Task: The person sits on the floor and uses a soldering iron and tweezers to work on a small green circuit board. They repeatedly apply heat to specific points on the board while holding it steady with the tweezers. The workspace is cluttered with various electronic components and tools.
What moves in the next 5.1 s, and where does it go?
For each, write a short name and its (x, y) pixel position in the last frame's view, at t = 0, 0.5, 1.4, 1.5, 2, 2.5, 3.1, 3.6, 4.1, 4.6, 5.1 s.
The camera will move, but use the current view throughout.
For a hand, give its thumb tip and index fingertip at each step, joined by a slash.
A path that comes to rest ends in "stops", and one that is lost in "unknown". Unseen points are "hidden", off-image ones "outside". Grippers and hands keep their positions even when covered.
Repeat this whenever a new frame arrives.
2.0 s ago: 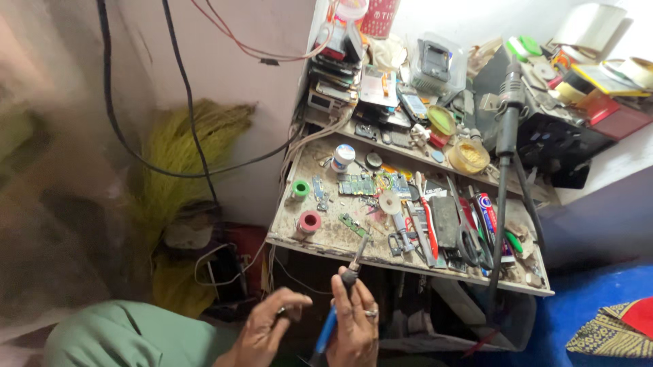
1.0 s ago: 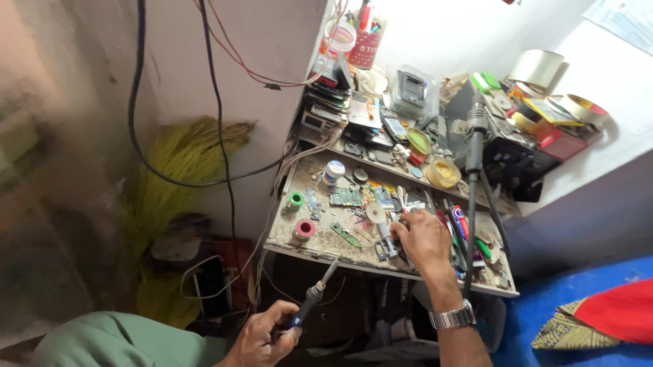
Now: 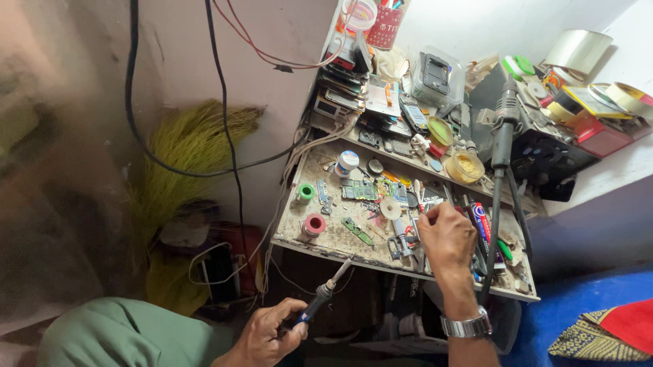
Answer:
small flat white spool: (391, 208) (391, 208) (391, 208) (391, 208) (391, 208) (391, 208) (391, 208) (391, 208) (391, 208) (382, 206) (389, 195)
right hand: (421, 217)/(430, 218) (422, 219)/(426, 218) (422, 198)/(420, 194) (418, 203)/(417, 197) (417, 198)/(419, 196) (428, 229)/(430, 219) (389, 225)/(396, 224) (413, 216)/(413, 214) (410, 217)/(413, 221) (390, 227)/(399, 223) (398, 230)/(404, 216)

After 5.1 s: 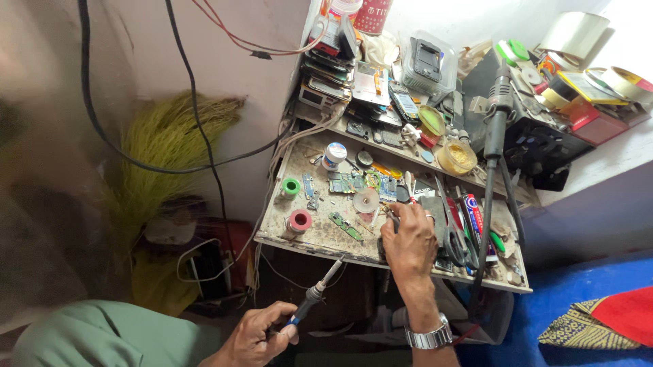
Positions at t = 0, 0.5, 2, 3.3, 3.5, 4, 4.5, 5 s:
blue-handled soldering iron: (305, 306) (304, 307) (328, 336) (397, 244) (409, 268) (390, 282) (363, 272) (373, 264)
metal tweezers: hidden hidden hidden (236, 312) (233, 305) (245, 308) (255, 307) (259, 303)
left hand: (291, 333)/(298, 316) (290, 330)/(297, 316) (315, 352)/(311, 346) (237, 288)/(261, 295) (247, 298)/(255, 288) (257, 309)/(259, 310) (266, 316)/(270, 310) (273, 314)/(272, 306)
right hand: (389, 222)/(395, 208) (392, 214)/(405, 200) (307, 348)/(313, 336) (364, 249)/(378, 231) (390, 290)/(423, 257) (391, 290)/(399, 269) (352, 277)/(367, 253) (373, 264)/(378, 250)

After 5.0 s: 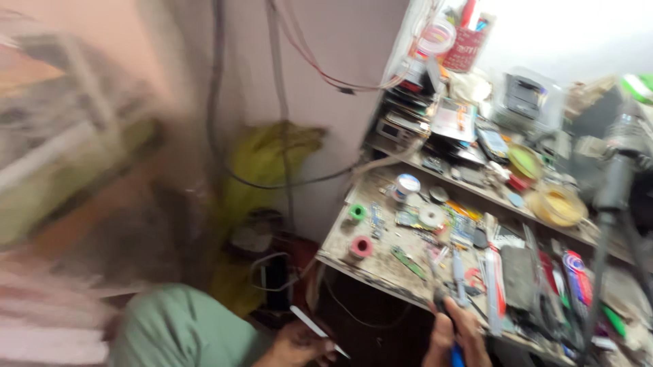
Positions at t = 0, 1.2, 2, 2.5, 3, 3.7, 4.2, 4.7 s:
blue-handled soldering iron: (445, 318) (446, 317) (449, 305) (451, 314) (455, 326) (455, 337) stops
metal tweezers: (317, 330) (310, 311) (303, 339) (375, 240) (398, 246) (402, 259) stops
left hand: (329, 345)/(330, 337) (322, 321)/(324, 320) (324, 351)/(331, 340) (394, 256)/(391, 241) (408, 261)/(403, 249) (408, 269)/(408, 258) stops
right hand: (445, 319)/(453, 304) (445, 310)/(450, 292) (445, 292)/(445, 272) (448, 300)/(454, 282) (450, 316)/(454, 299) (453, 325)/(453, 316) stops

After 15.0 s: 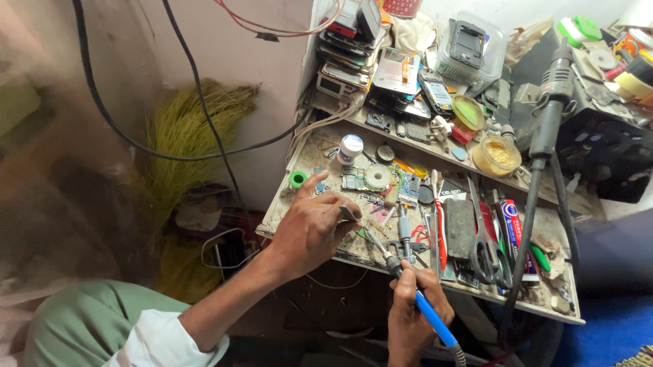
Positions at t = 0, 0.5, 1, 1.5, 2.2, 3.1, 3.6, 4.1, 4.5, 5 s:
blue-handled soldering iron: (407, 284) (408, 284) (410, 286) (413, 285) (414, 271) (423, 263) (388, 263) (413, 286) (407, 302) (413, 316)
metal tweezers: (350, 215) (349, 216) (342, 212) (324, 204) hidden (232, 185) (234, 229) (217, 231) (223, 239) (222, 247)
left hand: (359, 225)/(355, 215) (359, 224)/(356, 214) (356, 222)/(352, 208) (348, 213)/(335, 199) (302, 212)/(302, 190) (246, 191)/(270, 192) (235, 222)/(259, 228) (234, 236)/(238, 223) (242, 243)/(243, 232) (243, 253)/(245, 238)
right hand: (407, 270)/(404, 262) (409, 269)/(406, 263) (410, 270)/(406, 266) (415, 270)/(410, 263) (416, 256)/(409, 249) (426, 251)/(419, 243) (381, 254)/(386, 237) (410, 279)/(418, 265) (400, 291)/(408, 277) (404, 303)/(411, 289)

